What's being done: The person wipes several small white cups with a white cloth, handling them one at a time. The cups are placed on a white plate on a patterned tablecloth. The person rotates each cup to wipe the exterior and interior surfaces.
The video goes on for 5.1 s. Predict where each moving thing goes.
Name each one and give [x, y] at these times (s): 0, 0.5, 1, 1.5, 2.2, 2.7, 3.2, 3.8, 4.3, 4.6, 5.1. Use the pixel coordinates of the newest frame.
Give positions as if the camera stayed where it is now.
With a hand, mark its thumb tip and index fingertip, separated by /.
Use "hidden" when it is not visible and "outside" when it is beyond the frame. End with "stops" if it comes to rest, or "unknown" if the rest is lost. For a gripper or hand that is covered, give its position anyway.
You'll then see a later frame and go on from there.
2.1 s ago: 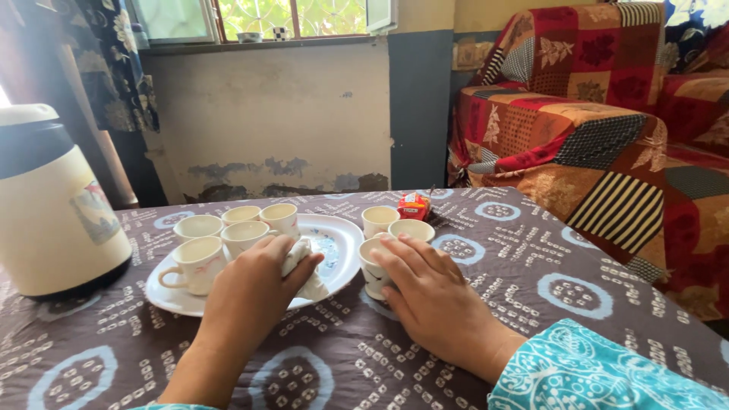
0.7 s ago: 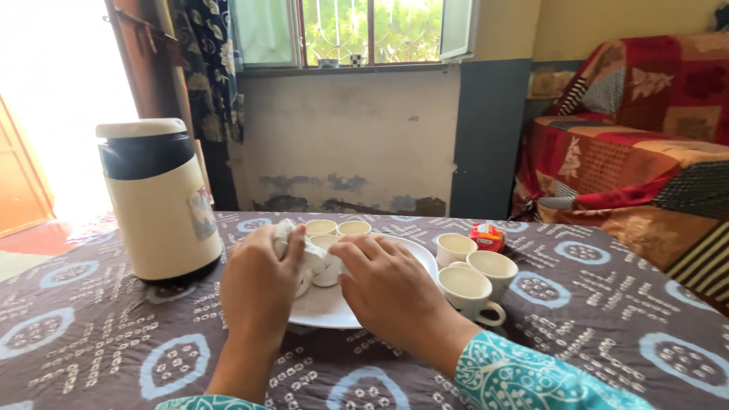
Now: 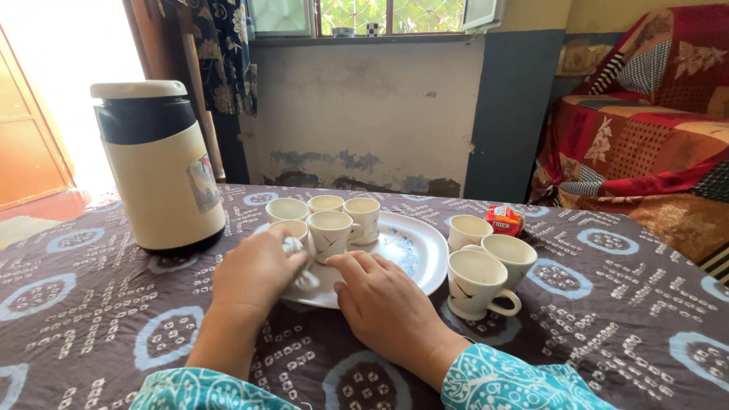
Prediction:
white cloth: [298, 264] [278, 233] [241, 229] [315, 244] [315, 241] [347, 234] [351, 245] [339, 282] [348, 240] [332, 254] [362, 244]
small white cup: [293, 239] [251, 226] [281, 213] [336, 222] [351, 269] [363, 272] [360, 274] [363, 259] [352, 279] [356, 273] [365, 272]
left hand: [305, 255]/[287, 242] [262, 214]/[268, 228] [232, 200]/[249, 212] [317, 226]/[314, 221] [335, 221]/[310, 212] [349, 245]/[333, 222] [348, 233]/[353, 216] [338, 260]/[341, 257] [343, 251]/[348, 222] [328, 250]/[334, 233] [359, 243]/[356, 238]
right hand: [339, 288]/[333, 262] [340, 289]/[338, 257] [342, 288]/[340, 255] [369, 236]/[363, 227] [359, 255]/[369, 267] [370, 244]/[374, 256] [368, 249]/[368, 258] [353, 270]/[371, 273] [356, 261]/[376, 282] [370, 253]/[378, 268] [375, 251]/[374, 259]

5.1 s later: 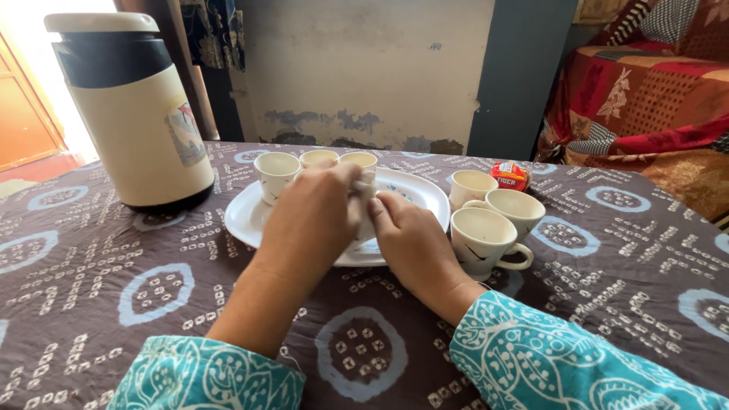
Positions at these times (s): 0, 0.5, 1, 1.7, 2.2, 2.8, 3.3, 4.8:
white cloth: [360, 191] [373, 192] [355, 195] [345, 195] [354, 198] [332, 187] [319, 178] [370, 164]
small white cup: [363, 222] [361, 223] [359, 224] [353, 227] [359, 230] [347, 220] [367, 199] [404, 185]
left hand: [357, 190]/[354, 185] [363, 196]/[371, 176] [348, 202]/[351, 194] [333, 199]/[333, 178] [352, 206]/[346, 191] [328, 190]/[333, 180] [344, 170]/[344, 180] [380, 160]/[360, 160]
right hand: [375, 200]/[373, 209] [367, 208]/[368, 222] [361, 216]/[365, 226] [353, 211]/[364, 226] [365, 205]/[364, 214] [350, 212]/[356, 218] [407, 184]/[379, 178] [399, 163]/[397, 176]

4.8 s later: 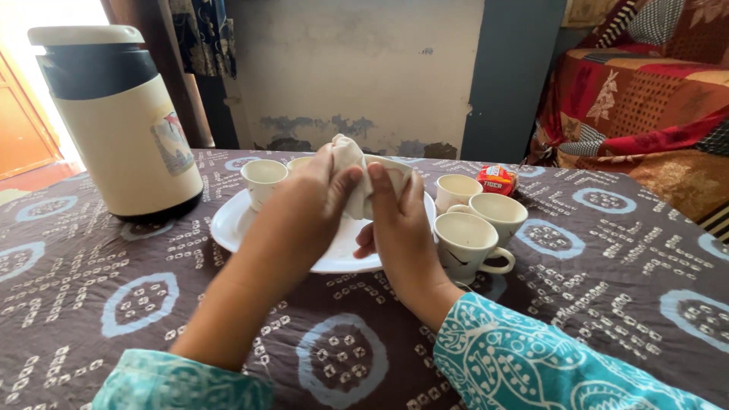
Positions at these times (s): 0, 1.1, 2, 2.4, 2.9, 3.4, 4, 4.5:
white cloth: [347, 169] [294, 165] [324, 165] [335, 160] [324, 162] [361, 146] [334, 159] [348, 172]
small white cup: [383, 188] [354, 180] [370, 178] [365, 182] [362, 181] [368, 184] [364, 175] [380, 175]
left hand: [356, 164]/[339, 164] [278, 143]/[312, 170] [340, 175]/[316, 164] [336, 169]/[315, 164] [319, 150]/[325, 157] [359, 159]/[355, 125] [332, 162]/[333, 139] [349, 177]/[355, 156]
right hand: [376, 167]/[377, 180] [372, 158]/[347, 171] [359, 171]/[378, 154] [369, 166]/[361, 170] [386, 149]/[352, 184] [393, 154]/[369, 145] [375, 161]/[371, 168] [404, 154]/[405, 150]

